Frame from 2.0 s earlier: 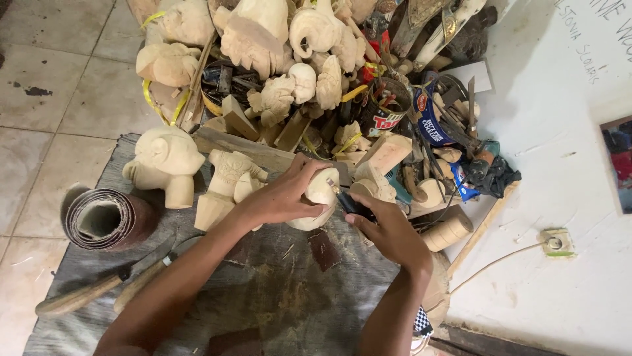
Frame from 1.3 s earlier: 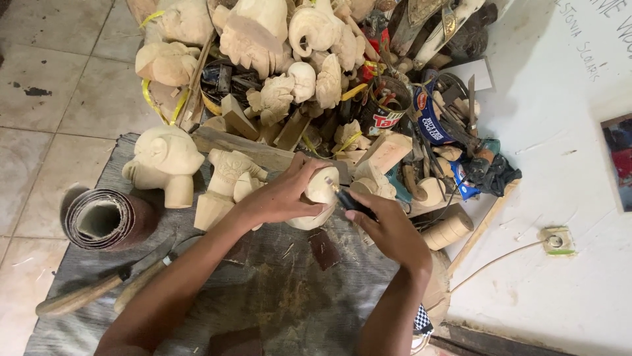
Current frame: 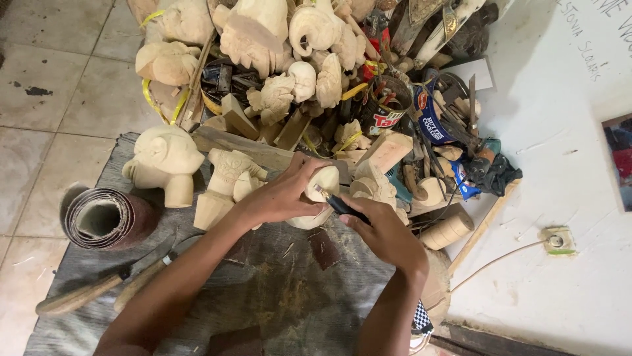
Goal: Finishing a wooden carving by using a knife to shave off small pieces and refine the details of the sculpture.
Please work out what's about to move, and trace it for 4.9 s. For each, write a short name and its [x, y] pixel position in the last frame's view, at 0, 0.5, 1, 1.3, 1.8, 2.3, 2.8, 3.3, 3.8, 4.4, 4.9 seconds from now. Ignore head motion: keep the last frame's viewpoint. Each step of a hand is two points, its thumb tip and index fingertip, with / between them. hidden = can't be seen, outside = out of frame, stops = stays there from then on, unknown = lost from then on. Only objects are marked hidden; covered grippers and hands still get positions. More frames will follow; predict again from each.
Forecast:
black rotary carving tool: [342, 207] [346, 202] [344, 207] [347, 207] [344, 204] [349, 206] [357, 207] [355, 204] [353, 198] [351, 203] [348, 207]
right hand: [344, 216]/[333, 191] [346, 212]/[336, 186] [347, 215]/[335, 189] [347, 217]/[336, 191] [348, 215]/[337, 188] [352, 217]/[343, 190] [356, 216]/[350, 191] [348, 212]/[342, 189] [350, 208]/[341, 186] [351, 214]/[345, 193] [346, 216]/[338, 197]

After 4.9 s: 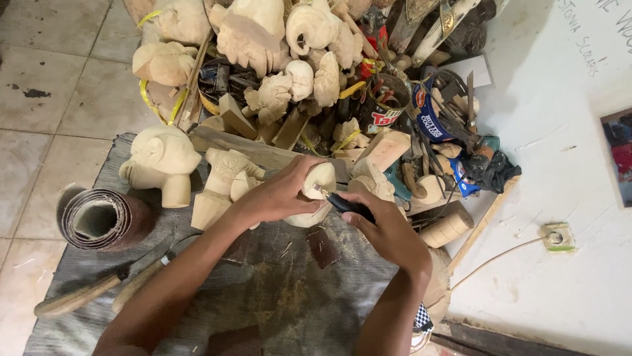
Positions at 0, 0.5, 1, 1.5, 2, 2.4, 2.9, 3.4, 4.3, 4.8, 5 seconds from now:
pale faceted wooden head carving: [313, 195] [314, 194] [314, 194] [313, 193] [316, 193] [314, 194] [314, 187] [316, 184] [325, 187] [324, 182] [322, 181]
black rotary carving tool: [345, 205] [344, 204] [353, 197] [348, 205] [361, 190] [357, 203] [362, 196] [351, 200] [355, 199] [350, 203] [350, 202]
left hand: [324, 205]/[322, 165] [324, 205]/[322, 165] [324, 204]/[322, 164] [324, 205]/[321, 164] [329, 205]/[320, 162] [326, 208]/[322, 162] [326, 202]/[320, 156] [332, 201]/[320, 153] [327, 223]/[322, 160] [322, 220]/[315, 156] [321, 218]/[312, 155]
right hand: [343, 214]/[335, 195] [345, 215]/[338, 196] [350, 206]/[345, 186] [346, 216]/[339, 197] [364, 199]/[358, 174] [351, 214]/[349, 189] [359, 202]/[355, 179] [349, 207]/[344, 190] [354, 205]/[350, 189] [350, 211]/[343, 195] [349, 209]/[342, 194]

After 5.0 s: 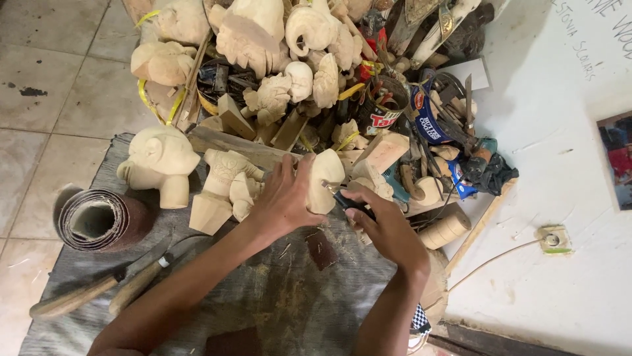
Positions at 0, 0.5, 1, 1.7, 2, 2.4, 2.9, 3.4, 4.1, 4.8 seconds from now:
pale faceted wooden head carving: [322, 183] [321, 181] [320, 180] [317, 196] [314, 196] [314, 199] stops
left hand: [320, 220]/[312, 156] [321, 218]/[311, 156] [319, 213]/[311, 152] [319, 229]/[311, 170] [322, 228]/[302, 169] [312, 232]/[306, 174] [311, 231]/[304, 177] [306, 236]/[308, 175] [308, 231]/[302, 178] [309, 230]/[304, 179]
right hand: [349, 211]/[342, 195] [339, 214]/[332, 200] [354, 204]/[349, 186] [348, 214]/[344, 183] [346, 216]/[343, 190] [348, 215]/[340, 194] [338, 224]/[326, 206] [346, 220]/[336, 198] [343, 211]/[331, 192] [345, 222]/[333, 203]

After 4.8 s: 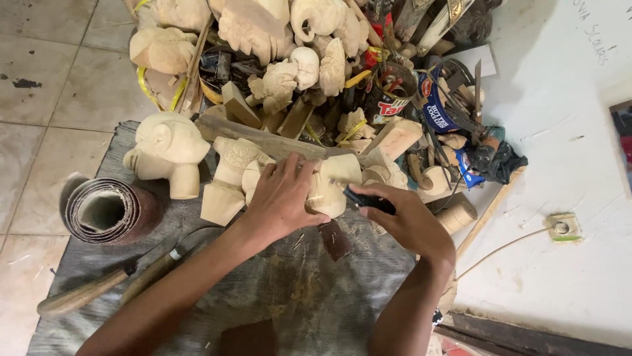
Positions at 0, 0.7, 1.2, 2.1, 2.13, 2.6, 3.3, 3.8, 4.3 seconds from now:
black rotary carving tool: [365, 201] [361, 192] [361, 206] [369, 185] [367, 186] [363, 194] [362, 204] stops
left hand: [323, 218]/[317, 165] [320, 221]/[320, 162] [319, 216]/[321, 160] [314, 218]/[327, 145] [314, 219]/[328, 147] [313, 227]/[326, 158] [318, 233]/[325, 158] stops
right hand: [363, 209]/[349, 189] [359, 199]/[344, 176] [360, 213]/[344, 194] [368, 195]/[362, 164] [366, 196]/[359, 166] [359, 203]/[349, 180] [361, 214]/[354, 196] [355, 214]/[351, 198] [356, 217]/[350, 200]

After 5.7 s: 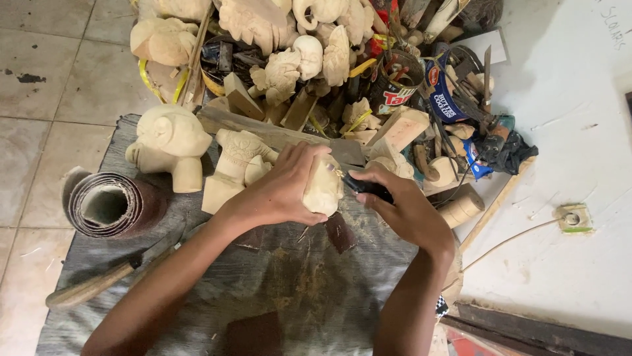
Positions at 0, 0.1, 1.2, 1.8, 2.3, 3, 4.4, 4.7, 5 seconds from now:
pale faceted wooden head carving: [322, 185] [321, 187] [329, 184] [324, 231] [319, 240] stops
black rotary carving tool: [364, 187] [366, 196] [409, 188] [374, 231] [367, 233] [375, 236] [369, 227] [372, 224] [373, 222]
left hand: [319, 229]/[328, 150] [318, 228]/[328, 154] [329, 227]/[336, 145] [336, 279]/[326, 197] [338, 281]/[320, 203] [337, 286]/[319, 201] [338, 290]/[316, 200] stops
right hand: [359, 202]/[348, 185] [361, 204]/[347, 186] [398, 198]/[408, 173] [375, 243]/[373, 218] [358, 248]/[353, 220] [371, 253]/[356, 226] [372, 244]/[359, 231] [369, 241]/[354, 222] [372, 241]/[357, 221]

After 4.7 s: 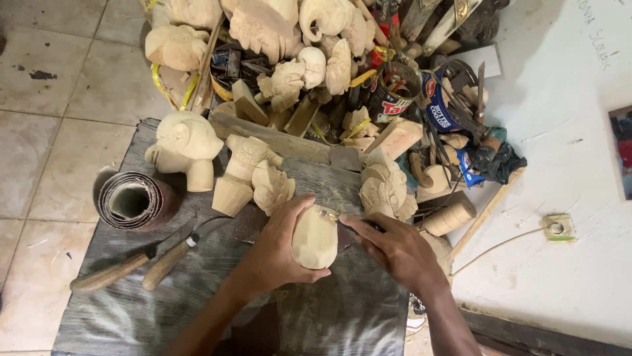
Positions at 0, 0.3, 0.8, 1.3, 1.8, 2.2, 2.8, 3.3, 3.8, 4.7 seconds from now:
pale faceted wooden head carving: [315, 237] [315, 236] [312, 234] [306, 230] [303, 226] [303, 226] [305, 227] stops
black rotary carving tool: [361, 224] [362, 223] [366, 225] [351, 238] [343, 229] [344, 219] [344, 229] [345, 227] [347, 244] [348, 235]
left hand: [328, 279]/[313, 202] [328, 277]/[312, 201] [326, 274]/[311, 198] [320, 267]/[303, 194] [317, 265]/[300, 186] [316, 264]/[300, 188] [318, 264]/[302, 190] [320, 265]/[304, 191] [317, 262]/[301, 189] [321, 269]/[305, 193]
right hand: [358, 239]/[346, 222] [361, 239]/[348, 221] [365, 241]/[353, 214] [352, 249]/[344, 226] [344, 236]/[337, 212] [345, 227]/[336, 205] [345, 238]/[340, 217] [345, 235]/[340, 215] [353, 257]/[339, 235] [348, 240]/[339, 224]

